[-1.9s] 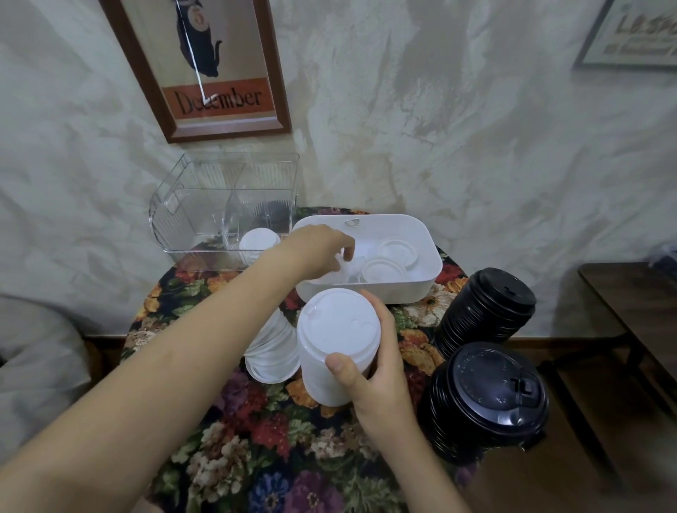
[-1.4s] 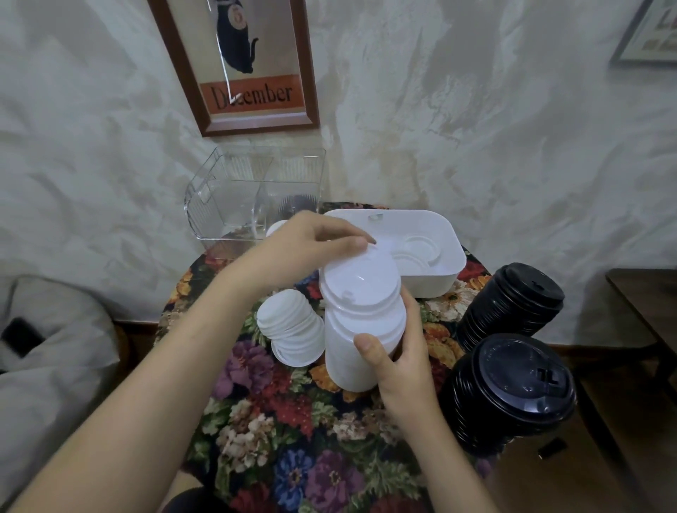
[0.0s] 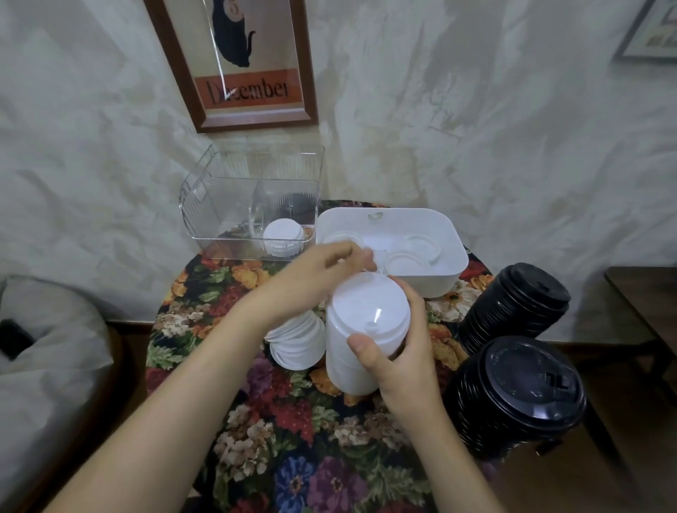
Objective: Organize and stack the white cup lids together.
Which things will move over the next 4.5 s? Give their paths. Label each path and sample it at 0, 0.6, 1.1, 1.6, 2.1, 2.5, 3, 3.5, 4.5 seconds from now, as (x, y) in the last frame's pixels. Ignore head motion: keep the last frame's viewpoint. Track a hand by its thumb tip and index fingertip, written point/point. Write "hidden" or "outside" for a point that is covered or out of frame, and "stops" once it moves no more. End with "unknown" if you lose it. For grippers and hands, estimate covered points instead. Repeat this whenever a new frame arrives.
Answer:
large white cup lid: (405, 264) (405, 264) (397, 250) (379, 208) (370, 298) (372, 307) (367, 306) stops
stack of small white lids: (297, 341) (297, 341) (297, 341) (297, 341) (297, 341) (297, 341) (297, 341) (297, 341) (274, 300)
left hand: (373, 248)/(373, 269) (378, 274)/(378, 274) (383, 238)/(380, 228) (350, 222)/(366, 197) (332, 314)/(357, 303) (369, 310)/(369, 271) (367, 313)/(368, 262) (361, 314)/(359, 264) (290, 311)/(285, 262)
right hand: (347, 332)/(382, 278) (353, 336)/(387, 284) (356, 328)/(388, 280) (358, 333)/(387, 280) (358, 333)/(386, 276) (354, 335)/(381, 274) (367, 327)/(395, 254) (357, 334)/(388, 263) (358, 329)/(382, 270)

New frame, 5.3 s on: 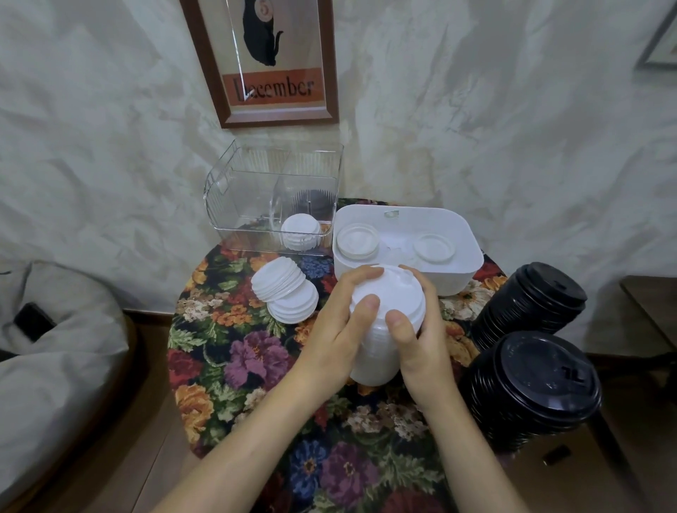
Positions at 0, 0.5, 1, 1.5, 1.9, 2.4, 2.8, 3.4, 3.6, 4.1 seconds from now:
tall stack of large white lids: (382, 325) (381, 320) (385, 322) (386, 323) (385, 321) (396, 314) (408, 307) (418, 300) stops
large white cup lid: (389, 293) (386, 282) (395, 288) (396, 287) (396, 285) (407, 281) (420, 271) (430, 263) (433, 263) (436, 263)
left hand: (374, 294)/(381, 273) (378, 273)/(381, 247) (367, 281)/(375, 256) (354, 280)/(363, 259) (330, 312)/(348, 305) (342, 318)/(364, 312) (359, 320)/(375, 309) (380, 328)/(384, 305) (379, 329)/(384, 303) (378, 340)/(379, 310)
right hand: (388, 298)/(395, 265) (389, 290)/(393, 252) (388, 317)/(415, 257) (385, 332)/(426, 269) (382, 378)/(426, 309) (390, 355)/(420, 302) (399, 345)/(430, 297) (399, 336)/(440, 292) (396, 336)/(441, 293) (392, 349)/(446, 315)

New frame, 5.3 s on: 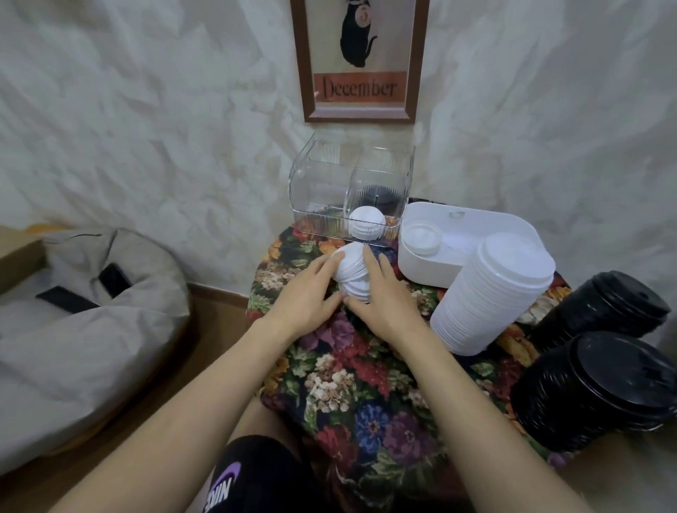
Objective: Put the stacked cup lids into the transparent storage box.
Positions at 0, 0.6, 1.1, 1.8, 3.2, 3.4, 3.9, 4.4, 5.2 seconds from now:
stack of small white lids: (353, 271) (382, 327) (407, 350) (409, 355) (408, 355) (408, 355) (407, 350) (397, 341) (406, 370)
white plastic tub: (460, 243) (460, 243) (460, 243) (460, 243) (445, 156) (410, 177) (332, 264) (338, 269) (338, 269)
left hand: (344, 288)/(341, 249) (371, 325)/(372, 290) (394, 371)/(392, 312) (401, 279)/(401, 246) (377, 196)/(371, 192) (334, 214)/(332, 209) (273, 294)/(268, 287) (323, 346)/(317, 328) (363, 358)/(349, 307)
right hand: (342, 292)/(367, 241) (365, 338)/(394, 288) (397, 363)/(423, 312) (394, 377)/(414, 323) (391, 377)/(413, 325) (392, 378)/(413, 326) (391, 375)/(413, 317) (391, 352)/(409, 311) (395, 394)/(406, 343)

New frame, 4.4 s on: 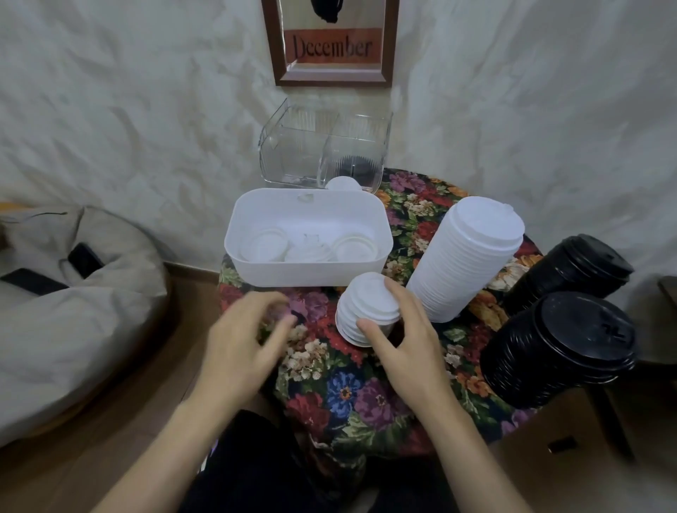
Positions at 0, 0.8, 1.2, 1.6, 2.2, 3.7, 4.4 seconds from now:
stack of small white lids: (367, 309) (376, 336) (384, 350) (374, 342) stops
small white cup lid: hidden (325, 298) (362, 321) (374, 335) (372, 338) hidden hidden
left hand: (292, 316)/(287, 298) (334, 327)/(320, 277) (371, 350)/(353, 284) (378, 369)/(366, 305) (331, 324)/(315, 290) (373, 353)/(365, 309) (362, 356)/(350, 311)
right hand: (362, 320)/(381, 279) (367, 361)/(378, 312) (380, 364)/(395, 300) (372, 359)/(382, 310) (361, 368)/(372, 323) (380, 355)/(391, 303) (377, 358)/(391, 305)

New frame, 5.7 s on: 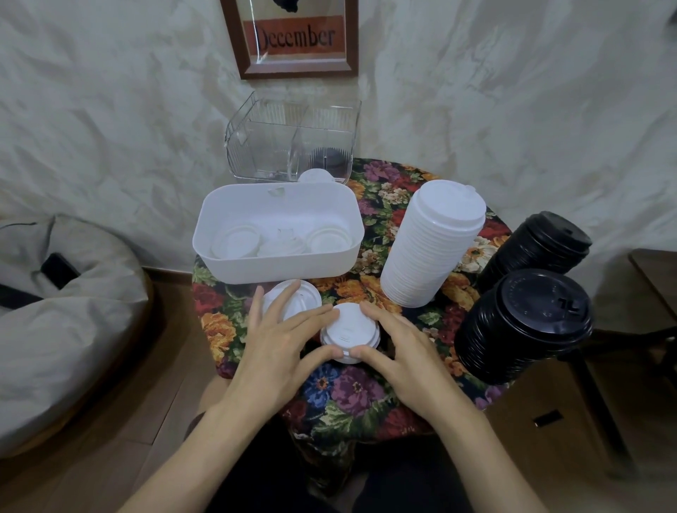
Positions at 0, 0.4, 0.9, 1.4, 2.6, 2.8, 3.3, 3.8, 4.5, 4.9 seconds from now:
small white cup lid: (293, 299) (293, 299) (305, 314) (349, 324) (350, 323) (350, 323) hidden hidden hidden hidden
small white cup lid: hidden hidden (289, 293) (289, 293) (291, 301) (310, 296) (351, 311) (350, 319) stops
left hand: (340, 343)/(333, 310) (322, 334)/(317, 298) (322, 335)/(298, 282) (361, 344)/(357, 299) (297, 329)/(295, 317) (302, 302)/(303, 302) (330, 302)/(335, 287) (339, 310)/(343, 285) (341, 331)/(343, 289) (319, 267)/(323, 260)
right hand: (354, 346)/(363, 299) (352, 350)/(358, 301) (350, 349)/(366, 295) (365, 349)/(362, 297) (345, 355)/(359, 297) (346, 353)/(361, 298) (344, 350)/(374, 280) (344, 350)/(365, 290) stops

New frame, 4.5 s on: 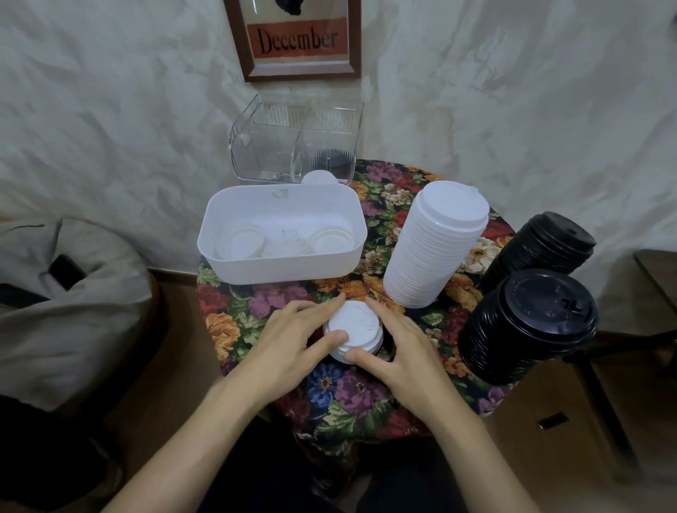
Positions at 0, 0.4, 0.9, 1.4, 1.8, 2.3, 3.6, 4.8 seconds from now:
small white cup lid: (288, 246) (288, 246) (288, 230) (289, 217) (338, 303) (348, 318) (352, 321) (351, 323)
left hand: (344, 331)/(345, 289) (322, 268)/(326, 261) (308, 249)/(297, 227) (307, 213)/(294, 198) (355, 316)/(345, 281) (359, 334)/(358, 292) (345, 336)/(344, 292) (350, 365)/(341, 289)
right hand: (346, 351)/(365, 293) (349, 350)/(365, 294) (349, 351)/(365, 295) (348, 350)/(366, 294) (346, 349)/(376, 282) (347, 347)/(377, 278) (355, 341)/(364, 296) (350, 348)/(368, 289)

